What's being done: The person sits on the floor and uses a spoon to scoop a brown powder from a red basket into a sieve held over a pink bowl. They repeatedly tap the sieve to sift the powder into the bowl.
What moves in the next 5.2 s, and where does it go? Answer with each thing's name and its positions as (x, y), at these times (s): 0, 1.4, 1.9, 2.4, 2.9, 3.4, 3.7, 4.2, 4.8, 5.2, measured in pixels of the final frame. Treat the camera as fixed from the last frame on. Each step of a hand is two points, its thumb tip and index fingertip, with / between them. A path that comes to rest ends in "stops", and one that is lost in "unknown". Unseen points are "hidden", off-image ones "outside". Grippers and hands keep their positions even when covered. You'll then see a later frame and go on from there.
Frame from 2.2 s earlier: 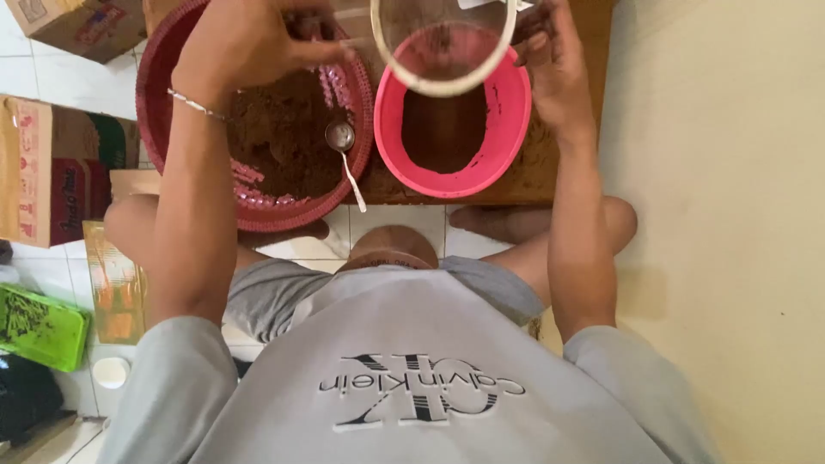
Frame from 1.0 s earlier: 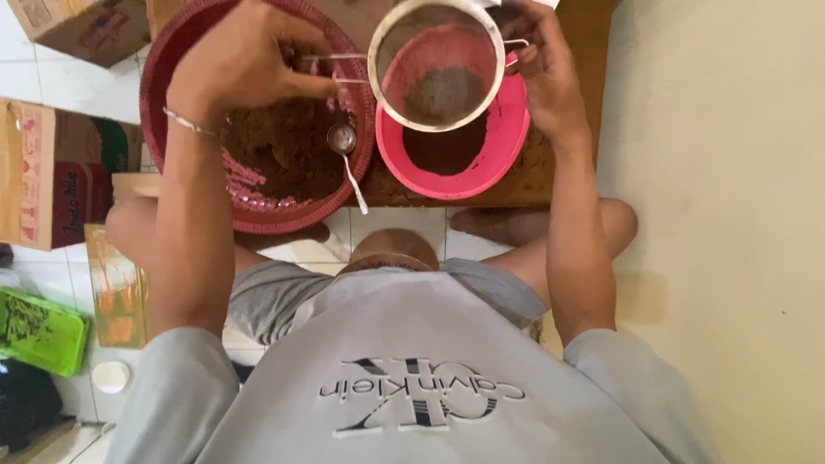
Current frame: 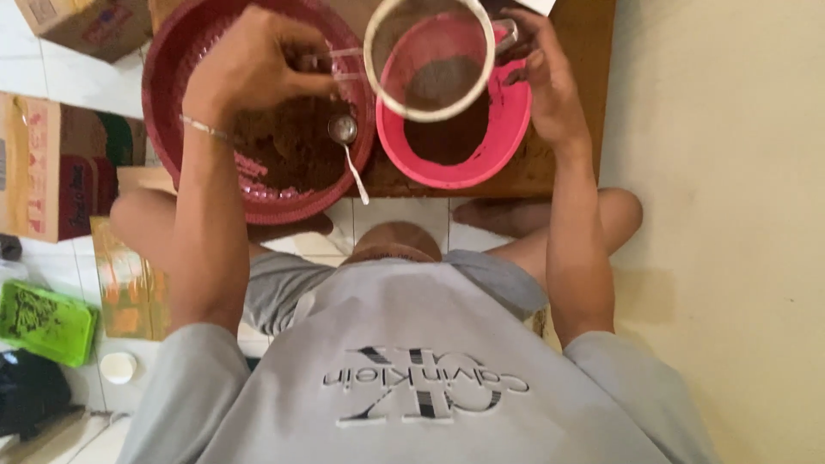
round metal sieve with wire handle: (428, 55) (250, 101) (252, 106) (252, 105) (249, 80) (277, 87) (270, 82) (256, 81) (216, 105) (200, 91)
metal spoon: (346, 147) (360, 138) (381, 106) (359, 138) (330, 91) (305, 88) (345, 90) (378, 137) (371, 146) (363, 146)
left hand: (331, 90)/(326, 71) (286, 188)/(270, 180) (276, 190)/(268, 182) (273, 188)/(268, 177) (263, 162)/(254, 148) (276, 169)/(271, 154) (271, 166)/(268, 151) (264, 168)/(259, 151) (213, 193)/(204, 173) (207, 179)/(197, 158)
right hand: (538, 59)/(503, 15) (369, 176)/(370, 198) (390, 148)/(399, 144) (376, 166)/(384, 188) (352, 146)/(351, 168) (315, 125)/(313, 118) (364, 137)/(348, 154) (384, 171)/(381, 176) (426, 236)/(434, 220) (372, 187)/(376, 198)

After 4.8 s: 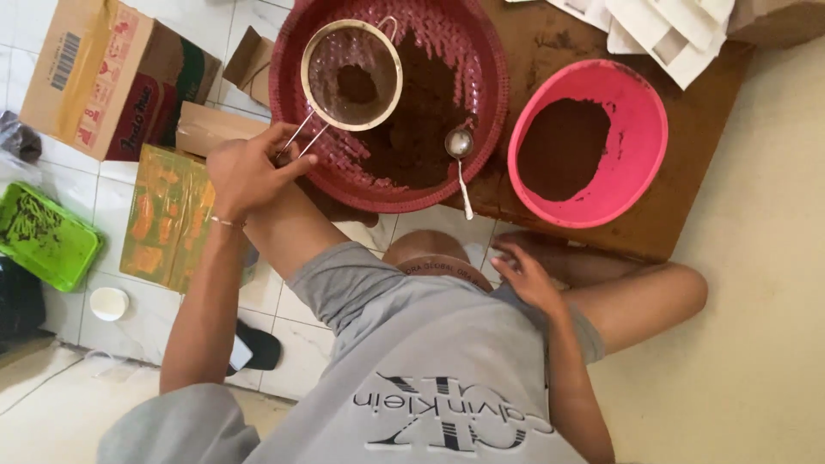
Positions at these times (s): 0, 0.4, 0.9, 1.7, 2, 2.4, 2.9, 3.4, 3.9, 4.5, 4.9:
round metal sieve with wire handle: (352, 75) (337, 53) (324, 56) (305, 43) (299, 43) (299, 44) (301, 45) (300, 50) (303, 52) (294, 46) (298, 44)
metal spoon: (459, 160) (450, 158) (434, 89) (380, 142) (383, 154) (388, 168) (339, 120) (326, 96) (385, 166) (364, 117) (376, 59)
left hand: (313, 162)/(307, 137) (304, 144)/(300, 118) (266, 137)/(278, 118) (241, 121)/(263, 105) (237, 117)/(262, 102) (233, 119)/(262, 106) (240, 118)/(267, 104) stops
right hand: (491, 262)/(495, 247) (457, 201)/(448, 210) (450, 147)/(447, 115) (417, 157)/(390, 136) (353, 97)/(350, 86) (429, 181)/(401, 160) (373, 137)/(350, 111) (349, 124)/(329, 88) (431, 167)/(399, 151) (399, 130)/(367, 110) (401, 86)/(380, 57)

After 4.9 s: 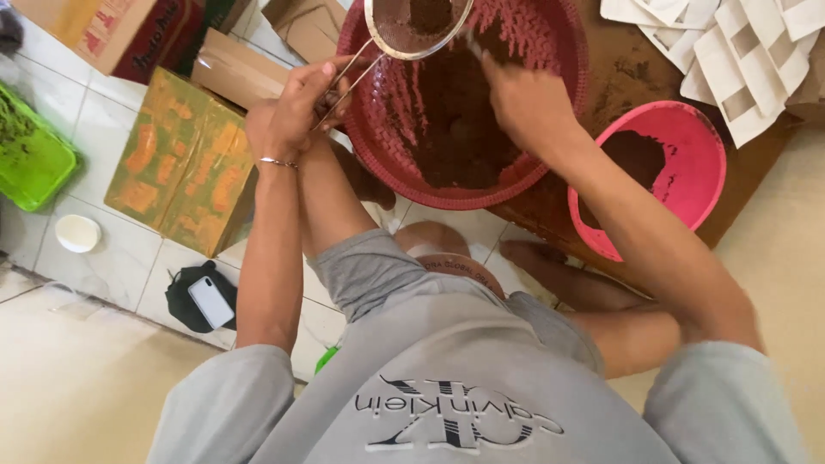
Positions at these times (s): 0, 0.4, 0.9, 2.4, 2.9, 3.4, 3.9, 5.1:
metal spoon: (474, 49) (441, 109) (505, 3) (501, 89) (522, 64) (539, 56) (520, 140) (552, 98)
left hand: (332, 67)/(357, 56) (325, 66)/(355, 60) (332, 68)/(355, 59) (337, 67)/(364, 61) stops
right hand: (499, 87)/(489, 51) (480, 136)/(462, 109) (521, 36)/(520, 19) (541, 121)/(525, 94) (548, 114)/(544, 84) (557, 99)/(557, 63) (528, 189)/(535, 159) (563, 144)/(569, 126)

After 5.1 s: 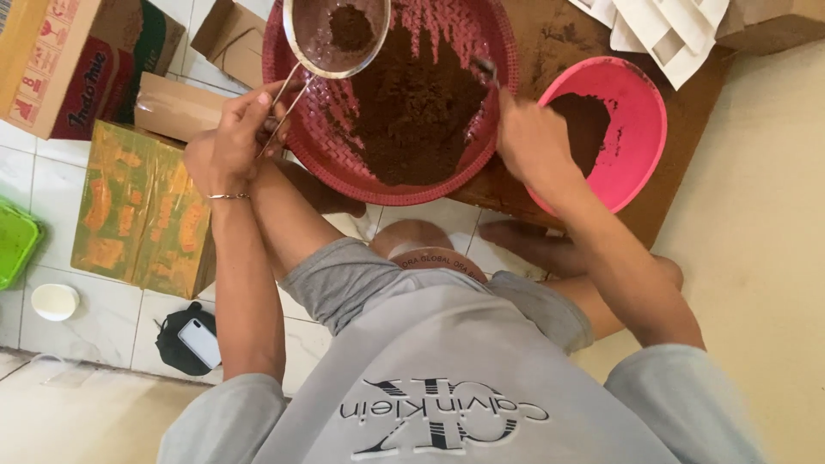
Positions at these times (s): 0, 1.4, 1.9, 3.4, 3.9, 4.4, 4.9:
round metal sieve with wire handle: (336, 24) (341, 9) (341, 12) (356, 80) (535, 117) (586, 181) (632, 165)
metal spoon: (491, 75) (480, 76) (475, 93) (482, 76) stops
left hand: (267, 94)/(291, 82) (262, 92)/(284, 77) (268, 91)/(289, 76) (321, 174)/(313, 150) (457, 199)/(466, 165) (494, 223)/(509, 198) (535, 182)/(549, 168)
right hand: (507, 120)/(510, 100) (509, 118)/(496, 93) (526, 125)/(503, 105) (564, 197)/(569, 170) (588, 270)/(586, 256) (660, 219)/(667, 182) (692, 189)/(691, 147)

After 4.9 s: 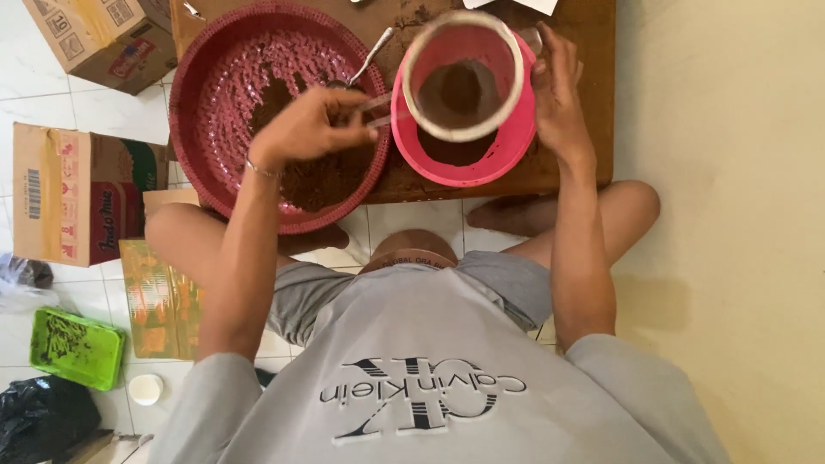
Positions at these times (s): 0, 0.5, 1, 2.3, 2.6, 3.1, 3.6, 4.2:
round metal sieve with wire handle: (463, 76) (465, 81) (451, 66) (448, 65) (450, 73) (454, 71) (460, 64) (503, 51)
left hand: (374, 135)/(388, 117) (373, 135)/(381, 126) (358, 121)/(375, 100) (350, 110)/(361, 97) (348, 113)/(366, 88) (350, 111)/(371, 84) (356, 107)/(371, 93) (397, 89)/(409, 74)
right hand: (537, 67)/(538, 26) (541, 63)/(535, 18) (529, 62)/(526, 14) (532, 68)/(518, 17) (529, 63)/(524, 12) (535, 67)/(533, 4) (534, 62)/(535, 21) (583, 57)/(597, 12)

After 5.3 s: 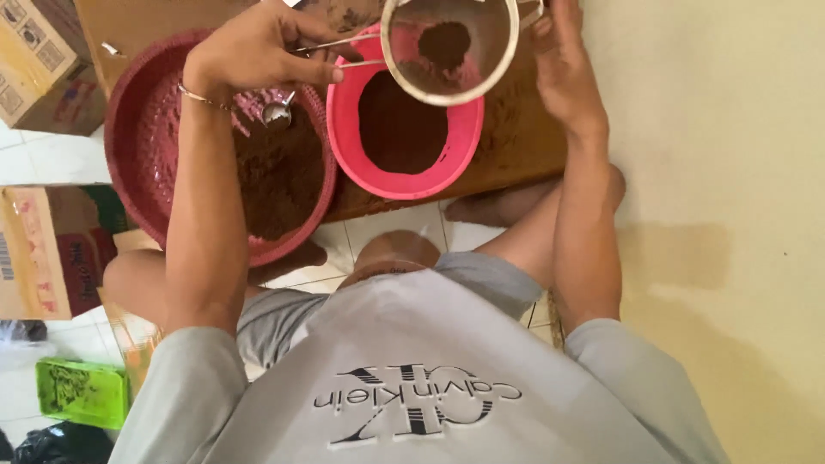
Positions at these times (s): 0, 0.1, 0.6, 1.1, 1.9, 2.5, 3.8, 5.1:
round metal sieve with wire handle: (450, 37) (452, 43) (455, 29) (450, 39) (444, 51) (441, 62) (413, 53) (421, 61)
left hand: (337, 81)/(354, 58) (337, 79)/(357, 58) (340, 72)/(356, 50) (334, 80)/(349, 64) (333, 95)/(353, 70) (333, 107)/(347, 89) (312, 103)/(328, 79) (313, 115)/(330, 102)
right hand: (540, 25)/outside (544, 25)/outside (546, 33)/outside (543, 26)/outside (535, 41)/outside (529, 38)/outside (499, 48)/outside (492, 43)/outside

